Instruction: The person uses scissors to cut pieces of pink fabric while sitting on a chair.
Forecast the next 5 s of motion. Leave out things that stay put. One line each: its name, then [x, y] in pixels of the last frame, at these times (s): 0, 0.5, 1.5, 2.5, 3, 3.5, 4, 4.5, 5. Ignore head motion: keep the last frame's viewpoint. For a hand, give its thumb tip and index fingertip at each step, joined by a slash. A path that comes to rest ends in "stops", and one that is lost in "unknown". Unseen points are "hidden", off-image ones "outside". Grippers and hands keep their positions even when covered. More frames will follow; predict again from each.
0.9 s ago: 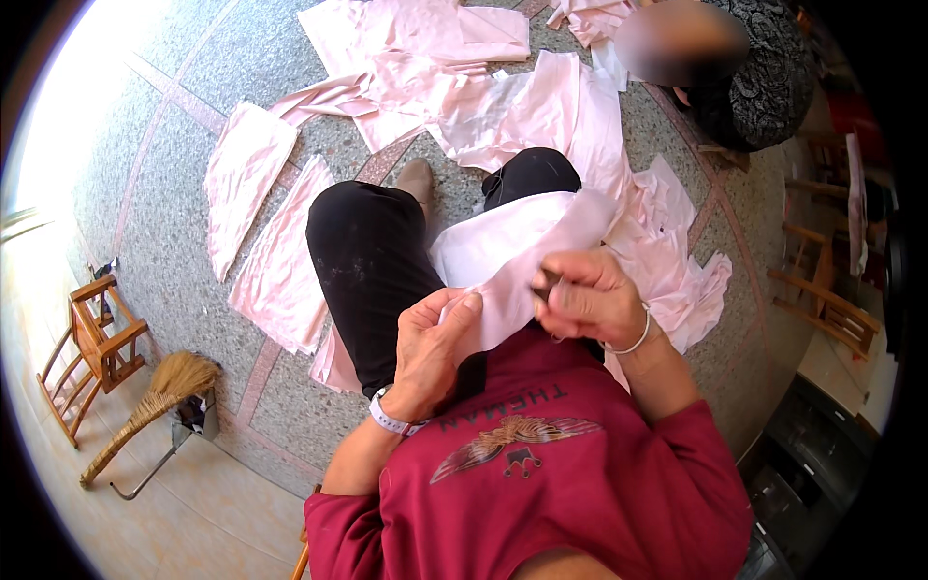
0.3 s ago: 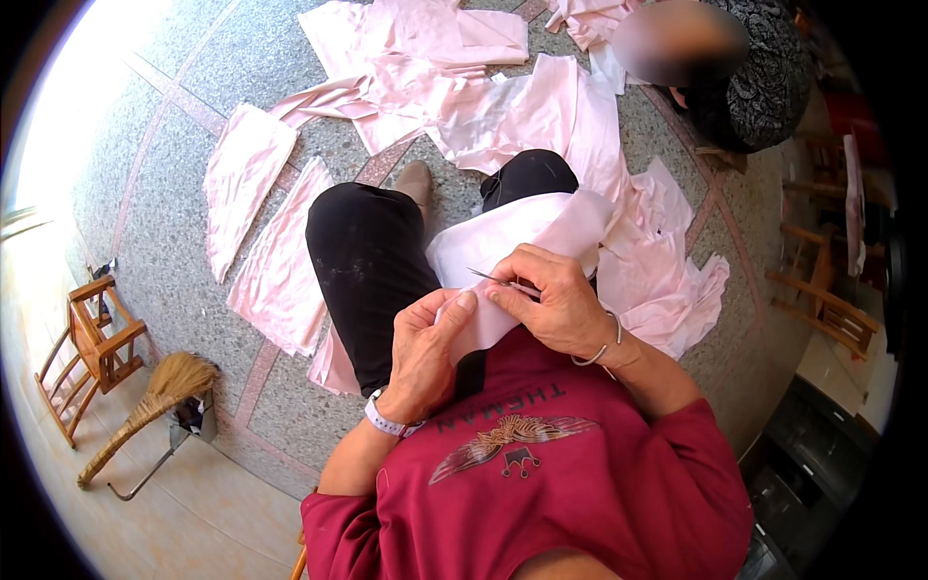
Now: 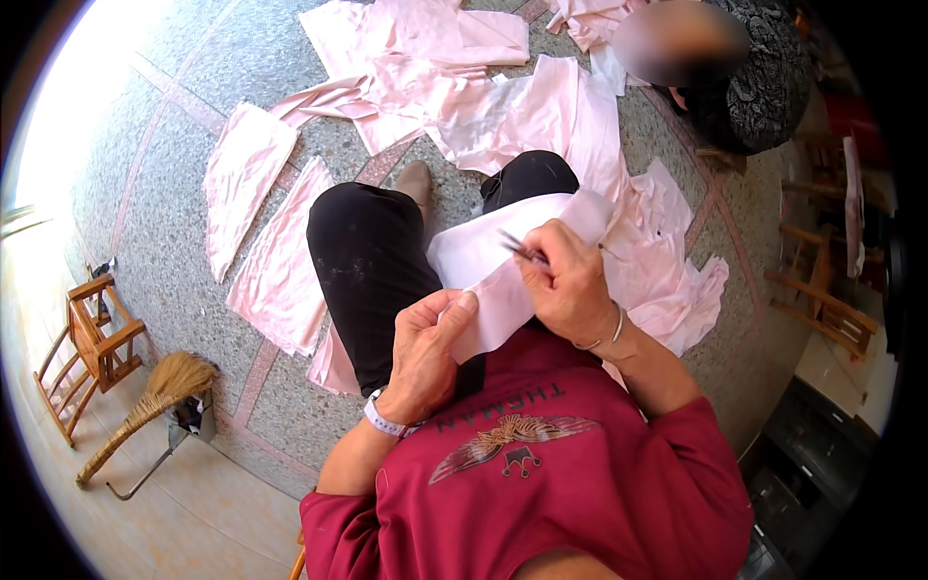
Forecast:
small dark thread snips: [526, 252] [505, 283] [588, 220] [613, 164] [587, 61] [490, 91] [480, 113] [464, 100] [393, 164]
pale pink fabric panel with strip: [500, 261] [509, 244] [499, 254] [501, 229] [354, 251] [294, 230] [308, 246] [323, 241] [323, 239]
left hand: [469, 298]/[482, 302] [470, 298]/[485, 299] [393, 272]/[409, 285] [420, 220]/[420, 238] [175, 269]/[184, 271] [164, 305]/[175, 307] [217, 323]/[226, 327] [248, 323]/[253, 329] [348, 189]/[343, 183]
right hand: [521, 258]/[532, 252] [491, 293]/[501, 281] [584, 229]/[573, 219] [595, 170]/[592, 166] [568, 72]/[565, 75] [485, 99]/[492, 102] [480, 117]/[483, 115] [461, 107]/[461, 98] [397, 167]/[397, 160]

